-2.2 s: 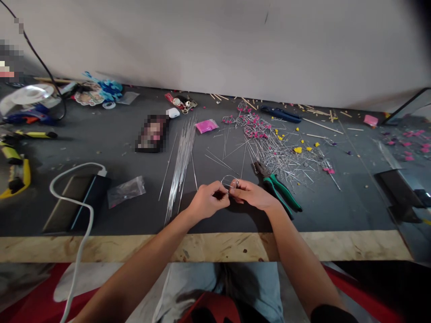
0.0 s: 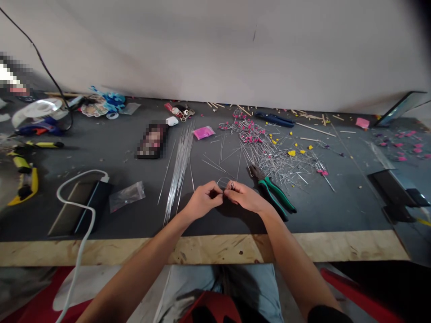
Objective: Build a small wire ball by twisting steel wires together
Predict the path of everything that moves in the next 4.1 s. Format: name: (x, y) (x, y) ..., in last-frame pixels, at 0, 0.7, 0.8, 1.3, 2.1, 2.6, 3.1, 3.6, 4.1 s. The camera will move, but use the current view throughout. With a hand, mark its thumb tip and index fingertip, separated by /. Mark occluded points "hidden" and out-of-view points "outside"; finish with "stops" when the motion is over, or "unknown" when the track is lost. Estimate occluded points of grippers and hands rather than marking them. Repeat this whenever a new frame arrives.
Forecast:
small wire ball frame: (224, 185) (223, 185) (224, 184) (225, 194) (225, 204) (221, 206) stops
straight steel wire: (191, 175) (191, 175) (191, 175) (191, 175) (191, 175) (191, 175) (194, 172) (196, 211) (192, 220)
left hand: (220, 196)/(219, 197) (219, 197)/(218, 198) (220, 196)/(219, 198) (224, 190)/(227, 189) (225, 206)/(221, 204) (184, 205)/(190, 194) (195, 198)/(198, 188) (193, 262)/(197, 239) (175, 260)/(185, 249)
right hand: (224, 191)/(228, 196) (223, 192)/(228, 197) (224, 190)/(229, 196) (226, 201)/(229, 204) (257, 205)/(259, 194) (266, 201)/(271, 191) (265, 199)/(270, 191) (266, 198)/(270, 191) (268, 198)/(270, 195)

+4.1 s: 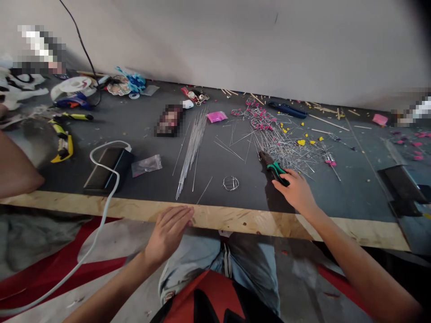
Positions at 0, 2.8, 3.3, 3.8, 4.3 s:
green-handled pliers: (274, 169) hidden (282, 178) stops
straight steel wire: (204, 191) (229, 176) (226, 180) (220, 184) (215, 176)
left hand: (187, 222)/(197, 213) (213, 182)/(216, 180) (210, 183)/(212, 181) (231, 194)/(232, 196) (221, 184)/(223, 184)

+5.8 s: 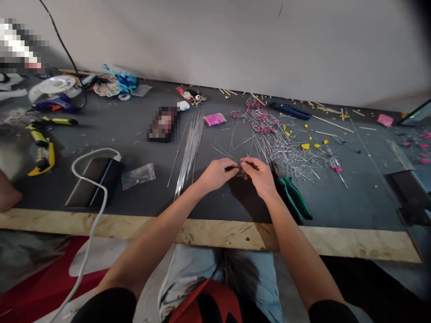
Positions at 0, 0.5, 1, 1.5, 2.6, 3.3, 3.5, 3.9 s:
small wire ball frame: (240, 168) (244, 163) (242, 158) (241, 157) (240, 159) (238, 160) stops
left hand: (237, 170)/(240, 172) (240, 174)/(237, 159) (236, 167)/(236, 161) (237, 168)/(237, 160) (231, 161)/(232, 160) stops
right hand: (243, 164)/(241, 159) (251, 160)/(250, 159) (246, 163)/(244, 161) (247, 163)/(246, 161) (250, 161)/(252, 162) (246, 162)/(244, 162) stops

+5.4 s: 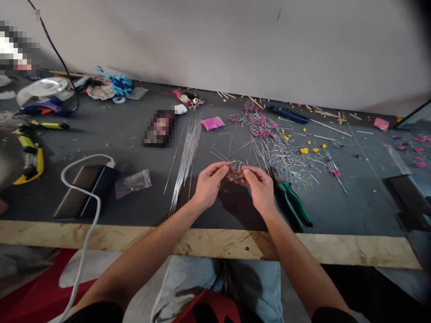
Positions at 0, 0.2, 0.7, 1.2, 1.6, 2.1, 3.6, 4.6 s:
straight steel wire: hidden hidden hidden hidden hidden hidden (249, 169) (261, 165)
right hand: (246, 170)/(242, 168) (245, 170)/(243, 168) (245, 169)/(243, 168) (246, 168)/(243, 167) (245, 169)/(244, 168) (244, 170)/(242, 168) (255, 167)/(253, 167) (266, 164)/(266, 166)

